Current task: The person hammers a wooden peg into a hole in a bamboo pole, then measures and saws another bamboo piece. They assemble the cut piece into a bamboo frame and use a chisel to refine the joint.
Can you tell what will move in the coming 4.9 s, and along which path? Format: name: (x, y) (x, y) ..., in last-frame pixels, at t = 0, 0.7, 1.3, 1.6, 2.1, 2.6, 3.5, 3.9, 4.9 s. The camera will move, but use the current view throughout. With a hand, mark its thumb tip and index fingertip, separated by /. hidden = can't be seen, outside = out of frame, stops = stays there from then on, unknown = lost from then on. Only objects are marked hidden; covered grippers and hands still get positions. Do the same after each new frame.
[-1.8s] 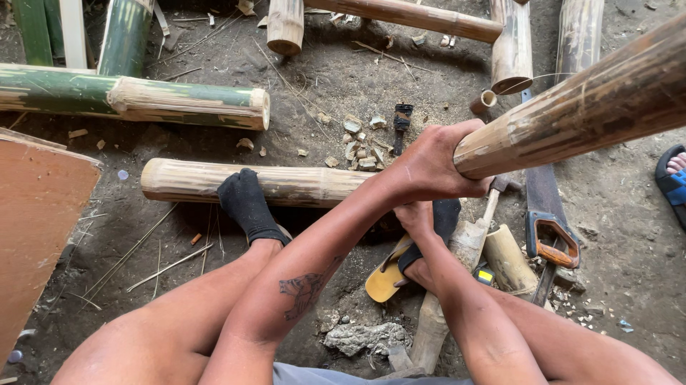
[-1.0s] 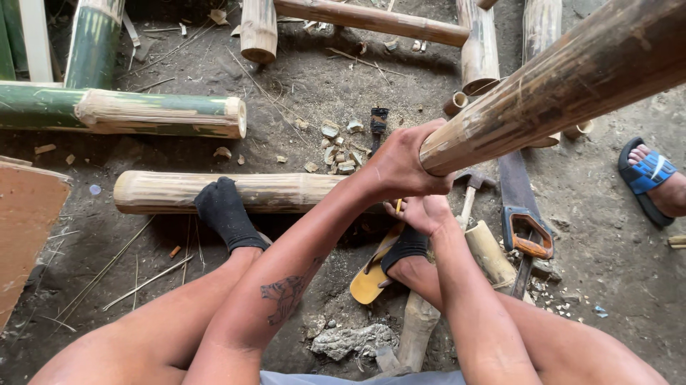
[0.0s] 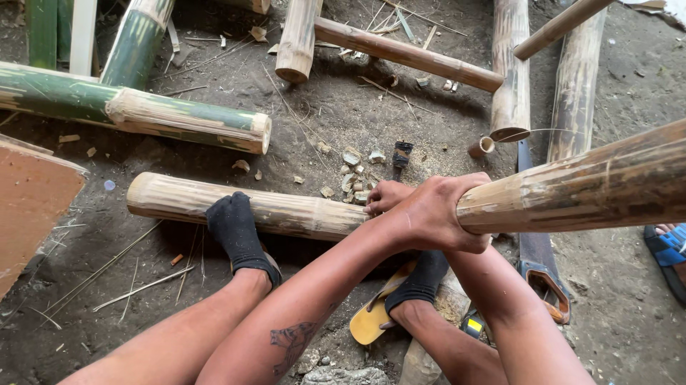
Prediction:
long tan bamboo pole: (509, 201) (505, 190) (505, 184) (502, 182) (499, 170) (496, 167) (492, 175) (494, 181) (516, 204)
left hand: (484, 241)/(493, 196) (484, 234)/(494, 187) (489, 232)/(497, 188) (491, 226)/(501, 178) (490, 221)/(489, 181) (490, 216)/(493, 172) (492, 221)/(494, 184) (496, 226)/(494, 194) (487, 247)/(498, 208)
right hand: (367, 211)/(372, 209) (372, 206)/(375, 197) (401, 207)/(407, 183) (403, 205)/(415, 173) (404, 195)/(418, 163) (399, 207)/(403, 187) (410, 230)/(405, 226) (419, 235)/(414, 228) (388, 247)/(386, 242)

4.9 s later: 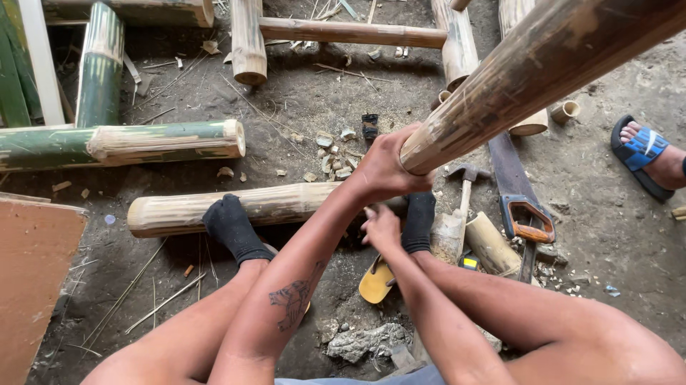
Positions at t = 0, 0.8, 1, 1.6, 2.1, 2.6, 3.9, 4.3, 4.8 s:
long tan bamboo pole: (445, 134) (437, 137) (407, 135) (368, 143) (385, 130) (514, 124) (527, 131) (552, 134) (573, 204)
yellow pencil: hidden hidden hidden hidden hidden (534, 207) (466, 301) stops
hand saw with orange handle: (512, 176) (512, 176) (512, 176) (512, 176) (512, 176) (512, 176) (496, 193) (487, 182) (487, 182)
machete with blue-banded handle: (527, 262) (527, 262) (527, 262) (527, 262) (527, 262) (527, 262) (527, 262) (527, 262) (534, 292)
left hand: (430, 178)/(433, 142) (427, 183)/(426, 148) (420, 184)/(411, 171) (415, 185)/(417, 162) (419, 187)/(422, 164) (514, 175)/(510, 154) (541, 160)/(539, 142) (561, 154)/(562, 132) (595, 247)/(596, 228)
right hand: (370, 214)/(368, 210) (355, 210)/(347, 212) (355, 213)/(350, 214) (372, 200)/(368, 210) (398, 180)/(391, 186) (545, 232)/(543, 222) (475, 246)/(481, 244) (469, 259)/(482, 261) (492, 318)/(498, 325)

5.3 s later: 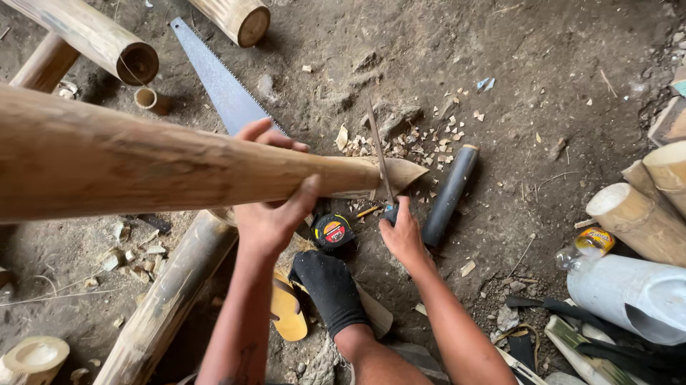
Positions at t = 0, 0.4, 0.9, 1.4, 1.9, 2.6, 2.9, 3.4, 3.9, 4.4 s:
long tan bamboo pole: (220, 171) (193, 173) (185, 182) (198, 178) (158, 194) (160, 187) (133, 187) (107, 193) outside (127, 210)
machete with blue-banded handle: (382, 166) (377, 164) (382, 160) (375, 152) (401, 129) (433, 148) (417, 140) (386, 128) (281, 173) (367, 164)
left hand: (315, 174)/(275, 124) (287, 157)/(263, 147) (277, 156)/(244, 148) (276, 155)/(238, 146) (228, 167)/(193, 163) (230, 161)/(200, 156) (194, 154)/(160, 146) (166, 159)/(130, 151) outside (206, 177)/(162, 169)
right hand: (384, 215)/(396, 196) (376, 212)/(390, 203) (381, 205)/(391, 203) (373, 204)/(381, 200) (391, 178)/(405, 177) (398, 178)/(407, 182) (379, 174)/(389, 176) (367, 175)/(387, 177) (298, 215)/(312, 208) (365, 212)/(380, 211)

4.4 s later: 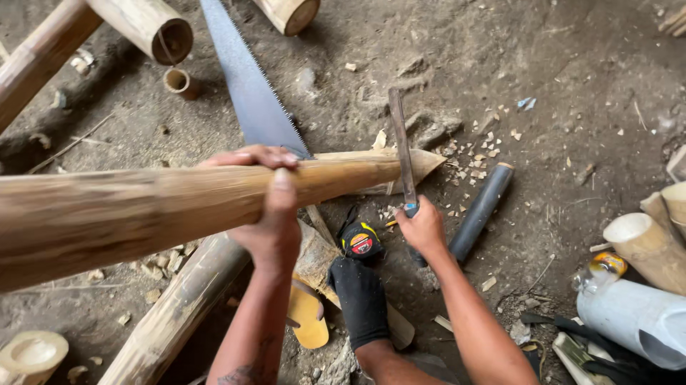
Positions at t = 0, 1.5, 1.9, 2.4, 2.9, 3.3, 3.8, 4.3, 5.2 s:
long tan bamboo pole: (204, 203) (247, 177) (247, 193) (238, 203) (236, 201) (226, 191) (237, 205) (228, 198) (223, 180)
machete with blue-banded handle: (405, 166) (398, 146) (421, 124) (406, 127) (394, 144) (401, 140) (399, 133) (401, 146) (392, 147)
left hand: (283, 173)/(243, 162) (323, 171)/(283, 133) (319, 166)/(289, 159) (305, 175)/(275, 171) (306, 173)/(273, 165) (295, 160)/(248, 147) (305, 165)/(266, 164) (301, 163)/(263, 157) (288, 160)/(258, 144)
right hand: (393, 213)/(409, 213) (393, 194)/(402, 189) (404, 185)/(409, 185) (398, 188)/(403, 187) (396, 196)/(405, 190) (396, 191)/(405, 187) (398, 189)/(407, 185) (401, 197)/(409, 196) (392, 198)/(399, 191)

